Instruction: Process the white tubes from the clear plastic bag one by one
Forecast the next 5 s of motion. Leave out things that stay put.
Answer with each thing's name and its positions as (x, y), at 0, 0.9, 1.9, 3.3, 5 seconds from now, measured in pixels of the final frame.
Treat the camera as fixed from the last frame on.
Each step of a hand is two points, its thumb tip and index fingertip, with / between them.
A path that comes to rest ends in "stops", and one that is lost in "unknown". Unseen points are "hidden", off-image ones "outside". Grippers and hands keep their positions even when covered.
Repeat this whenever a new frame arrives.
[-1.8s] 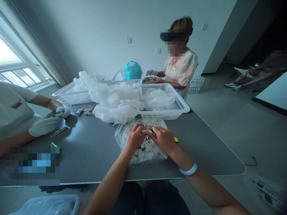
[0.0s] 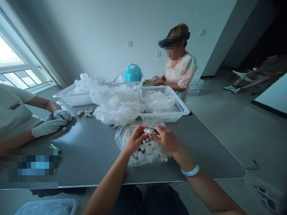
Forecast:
yellow utility knife: (167, 137) (173, 141) stops
thin white plastic bag: (158, 102) (158, 102) (140, 97) (156, 101) (157, 101)
left hand: (149, 132)/(149, 128) (145, 132)/(144, 129) (126, 100)/(127, 103) (148, 165)/(143, 165) unknown
right hand: (151, 133)/(155, 134) (149, 135)/(142, 130) (136, 100)/(137, 103) (153, 144)/(148, 137) (159, 111)/(159, 110)

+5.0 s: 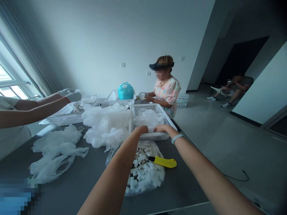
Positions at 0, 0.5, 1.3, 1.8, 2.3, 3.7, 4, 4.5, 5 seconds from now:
right hand: (151, 130)/(151, 129) (150, 137)/(148, 138) (144, 154)/(141, 155) (141, 157)/(137, 155) (144, 157)/(136, 157) (143, 162)/(138, 168) (145, 154)/(142, 153) (141, 157)/(138, 152) (141, 157)/(139, 155)

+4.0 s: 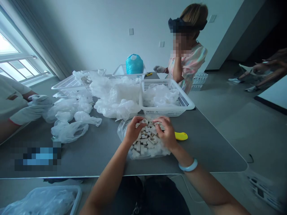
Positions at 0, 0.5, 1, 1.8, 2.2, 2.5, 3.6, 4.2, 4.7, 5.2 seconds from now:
yellow utility knife: (178, 136) (178, 136) (178, 136) (178, 136) (168, 132) (178, 141) (165, 130) stops
left hand: (146, 123)/(144, 121) (149, 127)/(147, 124) (149, 128)/(147, 124) (148, 126)/(147, 123) (143, 120)/(143, 118) (142, 120)/(143, 117) (146, 123)/(147, 119) stops
right hand: (155, 125)/(152, 123) (151, 127)/(148, 123) (151, 127)/(148, 125) (154, 125)/(151, 122) (160, 133)/(158, 129) (164, 124)/(161, 125) (151, 124)/(150, 126) (149, 128)/(154, 130) stops

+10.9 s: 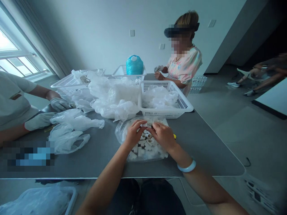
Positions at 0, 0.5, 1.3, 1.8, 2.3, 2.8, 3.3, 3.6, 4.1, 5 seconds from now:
small white tube: (145, 126) (146, 127) (146, 126) (141, 121) (144, 125) stops
left hand: (146, 126)/(148, 123) (146, 127)/(148, 125) (145, 127)/(148, 122) (144, 124)/(143, 118) (146, 125)/(144, 125) (146, 125)/(146, 121) (144, 124)/(144, 122) (145, 125)/(146, 120) (143, 123)/(144, 121) (150, 130)/(148, 123)

